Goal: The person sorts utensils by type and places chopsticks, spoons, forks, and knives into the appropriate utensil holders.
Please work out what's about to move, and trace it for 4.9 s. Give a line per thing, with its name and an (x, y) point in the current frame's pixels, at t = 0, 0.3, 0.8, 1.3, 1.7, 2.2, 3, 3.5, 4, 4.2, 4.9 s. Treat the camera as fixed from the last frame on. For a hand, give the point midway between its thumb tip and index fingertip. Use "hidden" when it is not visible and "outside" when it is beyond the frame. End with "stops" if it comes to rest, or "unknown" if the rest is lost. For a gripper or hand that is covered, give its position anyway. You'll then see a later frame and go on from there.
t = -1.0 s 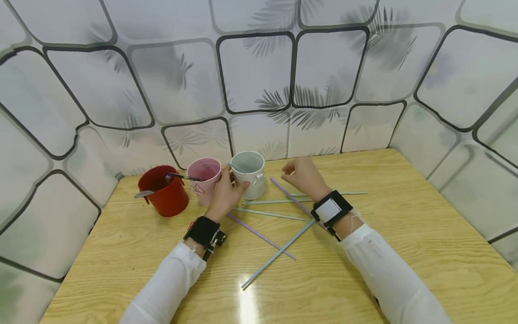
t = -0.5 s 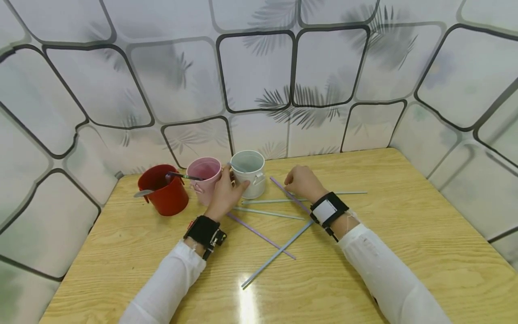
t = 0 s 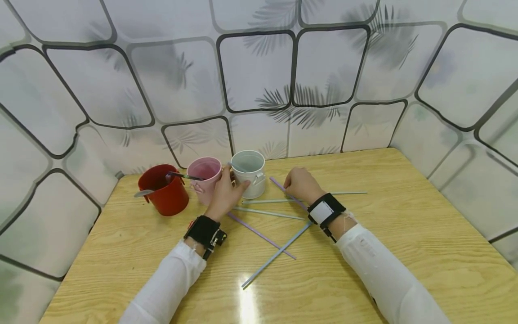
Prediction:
purple chopstick: (299, 203) (299, 203) (298, 201) (280, 182) (280, 177) (280, 165) (266, 130) (266, 130) (258, 143) (254, 145) (248, 155)
right hand: (285, 191) (286, 190) (285, 187) (284, 184) (284, 181) (284, 169) (270, 138) (269, 136) (259, 147) (256, 150) (251, 158)

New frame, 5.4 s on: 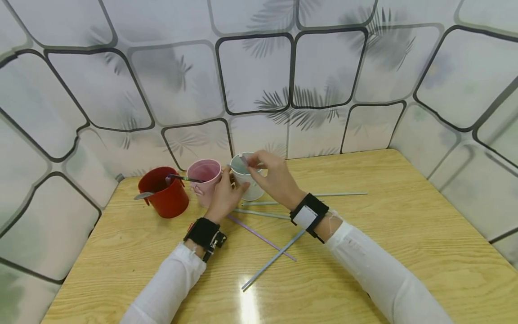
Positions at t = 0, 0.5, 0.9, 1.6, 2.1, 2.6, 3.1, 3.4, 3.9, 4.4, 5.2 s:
purple chopstick: (245, 162) (240, 167) (239, 168) (232, 168) stops
pale green chopstick: (326, 194) (326, 194) (326, 194) (326, 194) (326, 194) (326, 194) (326, 194) (326, 194) (298, 194) stops
right hand: (247, 166) (245, 170) (244, 171) (268, 161) (287, 159) (301, 160) (298, 179) (296, 187) (299, 194) stops

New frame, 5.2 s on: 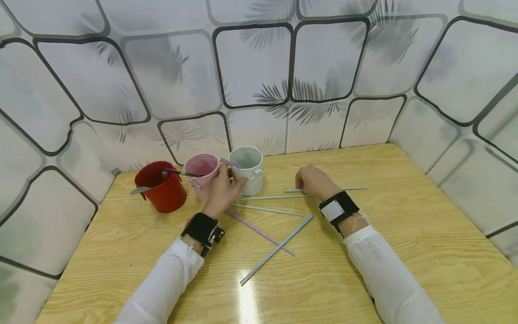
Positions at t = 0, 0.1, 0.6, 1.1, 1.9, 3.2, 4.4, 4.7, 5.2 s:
pale green chopstick: (299, 190) (299, 190) (295, 180) (288, 166) (286, 140) (260, 144) (244, 158) (240, 161) (235, 164)
right hand: (301, 188) (301, 188) (296, 178) (289, 167) (286, 143) (260, 147) (247, 161) (243, 163) (239, 165)

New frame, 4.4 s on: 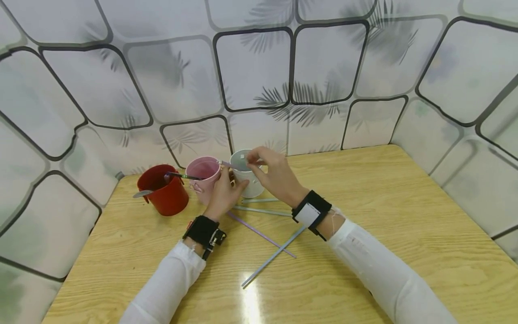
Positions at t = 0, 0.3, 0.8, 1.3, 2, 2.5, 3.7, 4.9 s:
pale green chopstick: (244, 160) (241, 164) (237, 166) stops
right hand: (247, 164) (244, 166) (240, 168) (243, 167) (269, 156) (273, 154) (270, 198) (274, 199)

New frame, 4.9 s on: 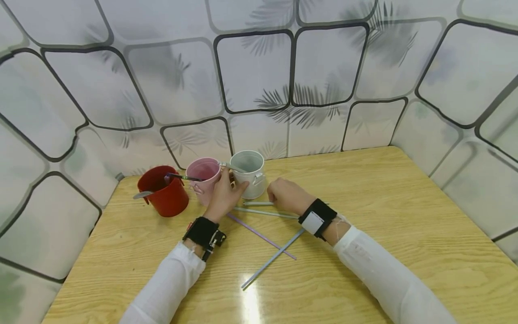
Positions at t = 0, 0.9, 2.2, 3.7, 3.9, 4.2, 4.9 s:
pale green chopstick: (270, 203) (273, 203) (273, 194) (259, 148) (252, 152) (249, 157) (244, 162)
right hand: (274, 201) (278, 200) (276, 195) (260, 154) (255, 158) (252, 162) (249, 168)

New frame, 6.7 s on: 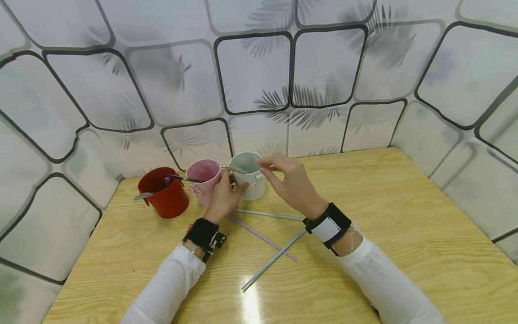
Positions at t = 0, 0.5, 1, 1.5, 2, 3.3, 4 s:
pale green chopstick: (270, 214) (270, 214) (270, 214) (270, 214) (258, 213) (258, 215) (264, 214)
right hand: (259, 168) (258, 172) (257, 188) (258, 203) (259, 214) (263, 214) (272, 210)

